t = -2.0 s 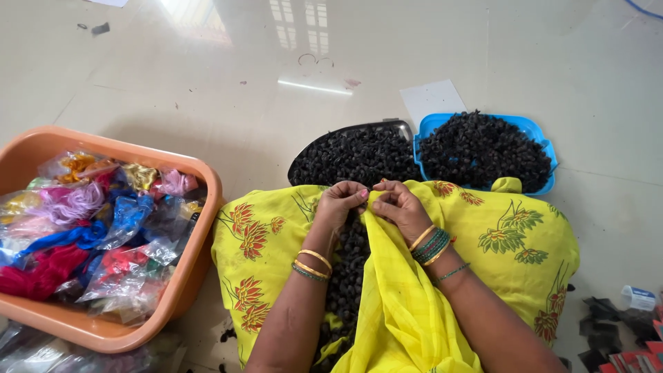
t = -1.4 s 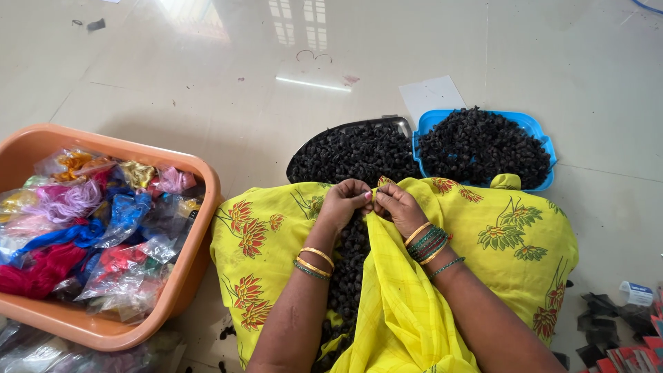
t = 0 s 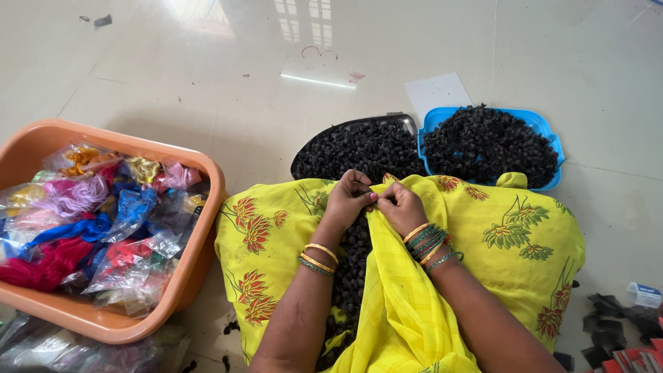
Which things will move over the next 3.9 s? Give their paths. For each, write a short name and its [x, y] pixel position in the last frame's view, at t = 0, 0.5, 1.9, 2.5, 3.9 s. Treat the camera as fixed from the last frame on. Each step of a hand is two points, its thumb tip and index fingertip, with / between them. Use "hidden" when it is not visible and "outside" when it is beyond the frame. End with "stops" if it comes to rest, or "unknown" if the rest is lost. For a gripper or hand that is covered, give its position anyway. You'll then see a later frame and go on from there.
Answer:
left hand: [376, 195]/[369, 185] [368, 185]/[367, 183] [361, 190]/[357, 187] [356, 188]/[356, 180] [360, 186]/[360, 181]
right hand: [378, 200]/[378, 200] [388, 195]/[383, 187] [417, 167]/[408, 165] [381, 178]/[383, 166] [376, 173]/[380, 170]

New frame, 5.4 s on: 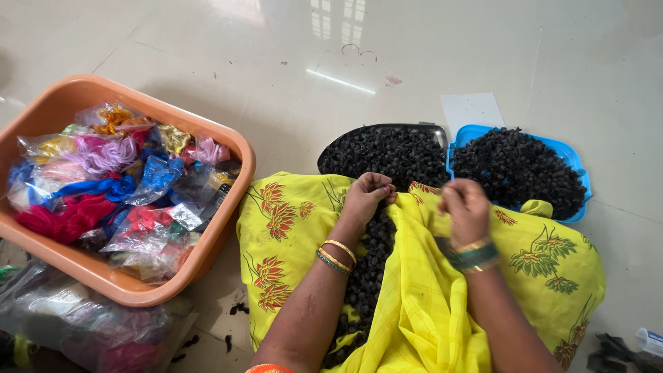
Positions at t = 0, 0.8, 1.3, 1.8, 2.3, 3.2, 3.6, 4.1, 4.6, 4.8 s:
left hand: [388, 186]/[390, 182] [388, 189]/[390, 182] [392, 187]/[391, 184] [393, 186]/[397, 180] [391, 186]/[393, 173] [406, 200]/[408, 187] [404, 194]/[405, 190] [401, 191]/[398, 187] [402, 196]/[405, 175] [405, 194]/[403, 171]
right hand: [446, 189]/[449, 188] [573, 361]/[571, 333] [436, 179]/[446, 174] [473, 187]/[471, 187] [611, 354]/[626, 334] [413, 194]/[411, 188] [411, 185]/[411, 196] [411, 193]/[404, 200] [406, 200]/[408, 186] [408, 200]/[411, 193]

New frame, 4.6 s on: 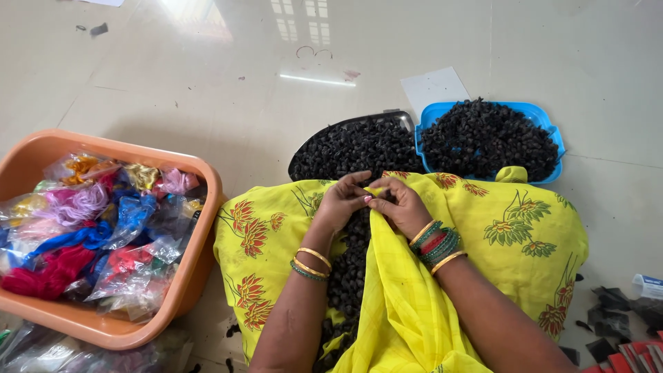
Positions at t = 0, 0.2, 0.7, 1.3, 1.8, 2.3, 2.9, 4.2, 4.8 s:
left hand: [370, 198]/[370, 176] [371, 196]/[367, 173] [370, 198]/[364, 185] [353, 184]/[337, 179] [365, 195]/[365, 190] [371, 196]/[364, 183] [375, 196]/[376, 190] [370, 191]/[372, 192] [375, 199]/[369, 197]
right hand: [372, 201]/[373, 187] [375, 201]/[377, 194] [380, 195]/[377, 201] [399, 201]/[405, 215] [396, 172]/[408, 141] [375, 195]/[374, 192] [382, 191]/[384, 185] [390, 182]/[396, 151] [379, 198]/[375, 193]

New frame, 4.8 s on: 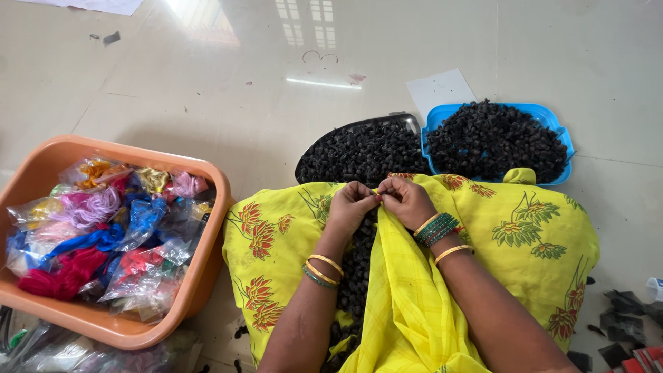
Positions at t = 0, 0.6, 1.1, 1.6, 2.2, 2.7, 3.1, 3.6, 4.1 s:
left hand: [379, 198]/[373, 197] [369, 192]/[368, 193] [372, 193]/[357, 173] [377, 200]/[377, 195] [363, 192]/[355, 178] [378, 212]/[360, 169] [376, 204]/[373, 197] stops
right hand: [383, 197]/[379, 192] [404, 174]/[409, 149] [374, 203]/[372, 196] [387, 196]/[385, 193] [397, 186]/[395, 181] [375, 205]/[365, 191] [381, 199]/[380, 195] [384, 197]/[382, 194] [386, 202]/[387, 198]

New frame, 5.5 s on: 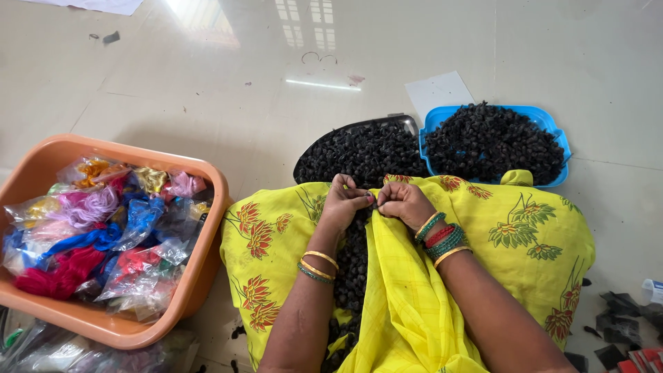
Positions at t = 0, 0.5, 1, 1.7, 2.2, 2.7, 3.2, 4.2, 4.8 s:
left hand: [370, 198]/[354, 184] [359, 187]/[344, 175] [372, 196]/[357, 177] [353, 183]/[340, 178] [368, 191]/[366, 185] [358, 196]/[361, 178] [367, 194]/[359, 172] [360, 186]/[359, 183] [370, 197]/[366, 185]
right hand: [381, 209]/[380, 204] [388, 188]/[394, 147] [375, 201]/[375, 196] [382, 218]/[378, 214] [377, 201]/[371, 177] [389, 187]/[406, 161] [377, 199]/[375, 189] [380, 211]/[375, 206] [375, 198]/[372, 192]

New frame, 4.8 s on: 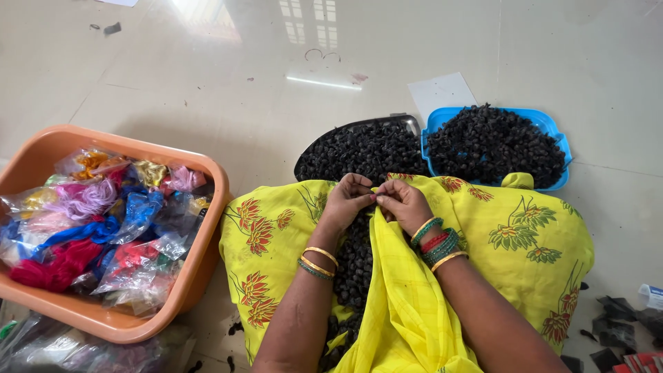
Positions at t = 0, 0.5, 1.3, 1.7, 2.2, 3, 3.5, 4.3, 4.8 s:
black knotted fabric garland: [354, 267] [356, 269] [355, 268] [355, 271] [356, 273] [356, 271] [358, 231] [342, 272] [360, 271]
left hand: [374, 197]/[370, 185] [374, 194]/[371, 188] [373, 195]/[372, 188] [379, 202]/[376, 192] [371, 198]/[370, 192] [375, 194]/[375, 182] [356, 134]/[356, 112] [330, 191]/[325, 171] [388, 214]/[382, 198]
right hand: [379, 199]/[376, 193] [381, 201]/[380, 199] [380, 198]/[385, 199] [382, 197]/[381, 198] [377, 206]/[378, 209] [387, 201]/[384, 201] [359, 254]/[342, 230] [374, 329]/[365, 311] [399, 218]/[388, 207]

